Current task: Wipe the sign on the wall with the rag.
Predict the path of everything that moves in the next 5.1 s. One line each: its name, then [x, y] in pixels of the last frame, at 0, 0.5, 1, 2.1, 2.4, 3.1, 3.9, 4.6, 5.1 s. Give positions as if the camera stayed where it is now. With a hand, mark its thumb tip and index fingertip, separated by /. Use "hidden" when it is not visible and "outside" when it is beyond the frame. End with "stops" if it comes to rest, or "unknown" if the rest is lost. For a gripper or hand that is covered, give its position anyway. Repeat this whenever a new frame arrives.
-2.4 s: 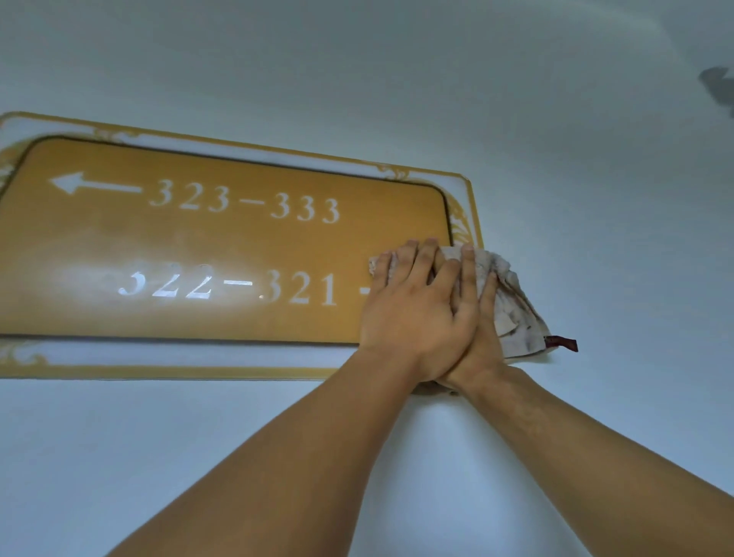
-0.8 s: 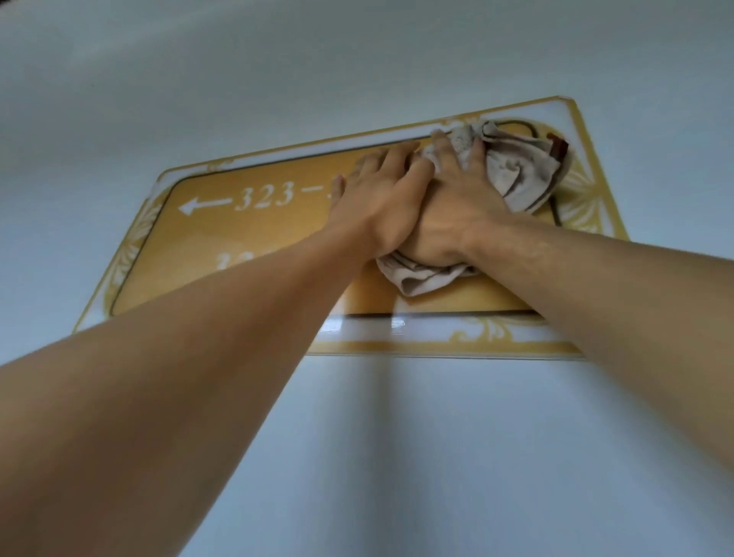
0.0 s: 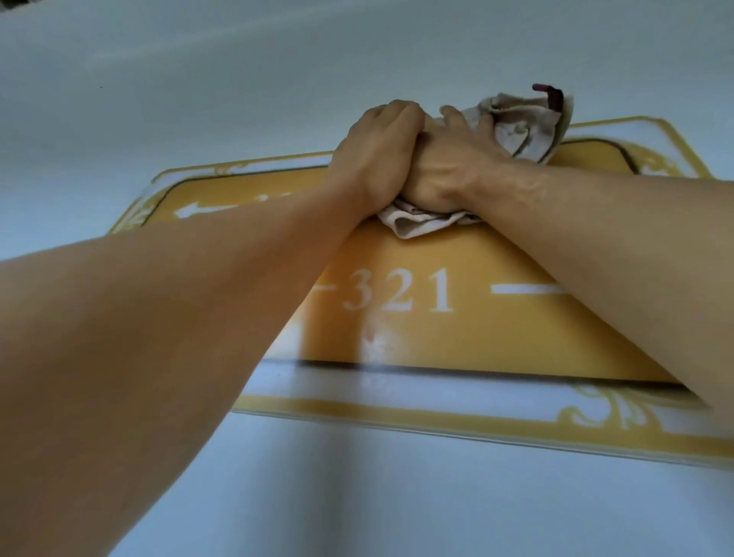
beige rag with a dark red loop: [479, 161] [466, 161] [466, 182] [398, 346] [387, 279] [369, 167] [361, 169] [271, 291] [197, 359]
left hand: [408, 115]/[419, 133] [346, 160]/[315, 163] [321, 212]/[312, 181] [192, 341]/[230, 280] [199, 291]/[235, 249] [207, 211]/[231, 183] [204, 208]/[228, 180] [131, 291]/[161, 236] [31, 383]/[93, 309]
right hand: [375, 176]/[381, 127] [369, 151]/[384, 120] [364, 178]/[384, 135] [274, 328]/[311, 250] [274, 263]/[309, 207] [279, 153]/[314, 121] [278, 154]/[313, 120] [198, 272]/[244, 216] [139, 335]/[197, 269]

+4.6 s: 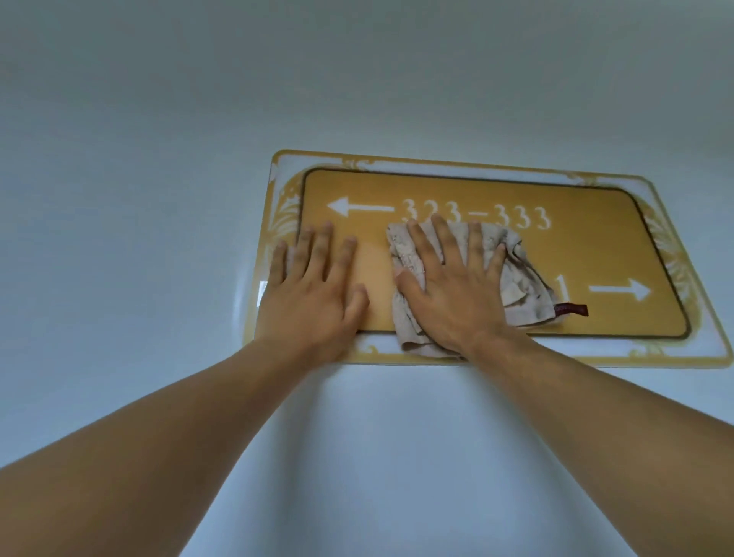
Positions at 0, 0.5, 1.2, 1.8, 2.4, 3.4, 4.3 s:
beige rag with a dark red loop: [468, 287] [466, 337] [442, 292] [394, 194] [377, 170] [363, 282] [333, 332]
left hand: [359, 284]/[349, 234] [309, 358]/[309, 296] [342, 246]/[336, 214] [238, 220]/[239, 195] [235, 220]/[235, 194] [219, 272]/[215, 231] [195, 331]/[194, 276]
right hand: [402, 269]/[415, 222] [399, 320]/[410, 269] [371, 272]/[377, 225] [331, 167]/[345, 132] [314, 143]/[334, 106] [296, 258]/[312, 213] [262, 291]/[290, 242]

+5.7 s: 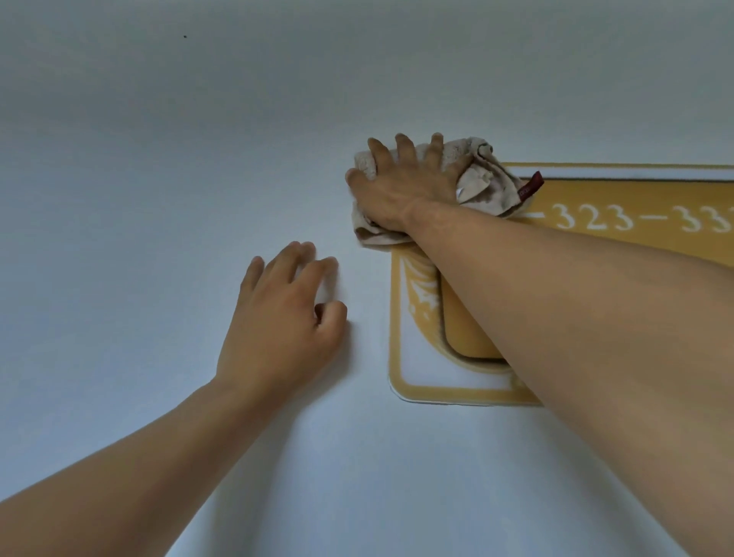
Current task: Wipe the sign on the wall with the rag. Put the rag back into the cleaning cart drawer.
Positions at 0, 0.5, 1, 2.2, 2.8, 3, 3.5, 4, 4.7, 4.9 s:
beige rag with a dark red loop: [434, 191] [430, 235] [448, 303] [567, 356] outside hidden hidden hidden hidden hidden
left hand: [323, 301]/[330, 259] [329, 302]/[326, 264] [355, 279]/[336, 280] [513, 218]/[521, 228] outside unknown
right hand: [356, 170]/[378, 136] [351, 219]/[364, 174] [377, 295]/[372, 236] [571, 308]/[574, 293] unknown

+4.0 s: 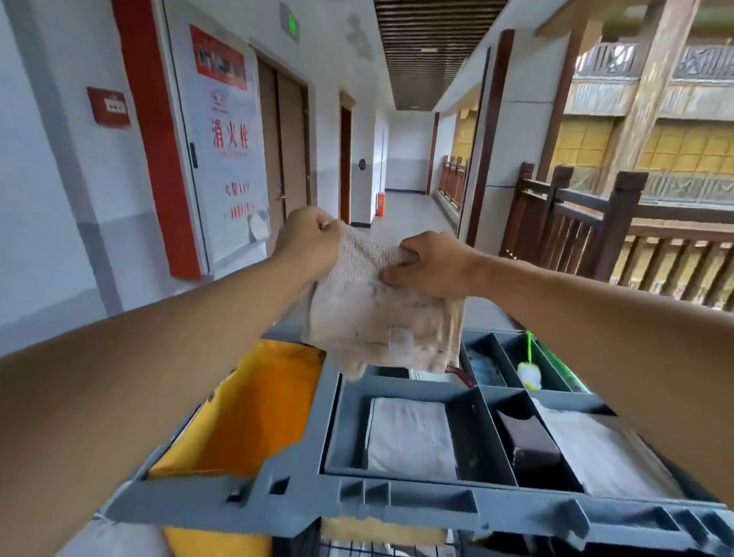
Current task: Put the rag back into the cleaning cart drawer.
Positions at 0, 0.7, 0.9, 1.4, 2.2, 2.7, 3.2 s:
beige rag with a dark red loop: [382, 304] [382, 318] [390, 320] [383, 323] [379, 355] stops
left hand: [336, 221]/[342, 233] [411, 283]/[404, 285] [411, 286]/[392, 279] [364, 315]/[366, 314] [368, 322]/[372, 321] [367, 336]/[367, 338] [371, 349]/[372, 336]
right hand: [382, 275]/[407, 280] [396, 310]/[396, 307] [391, 300]/[393, 301] [388, 299]/[384, 307] [391, 320]/[394, 323] [403, 327]/[399, 329] [394, 340]/[392, 336]

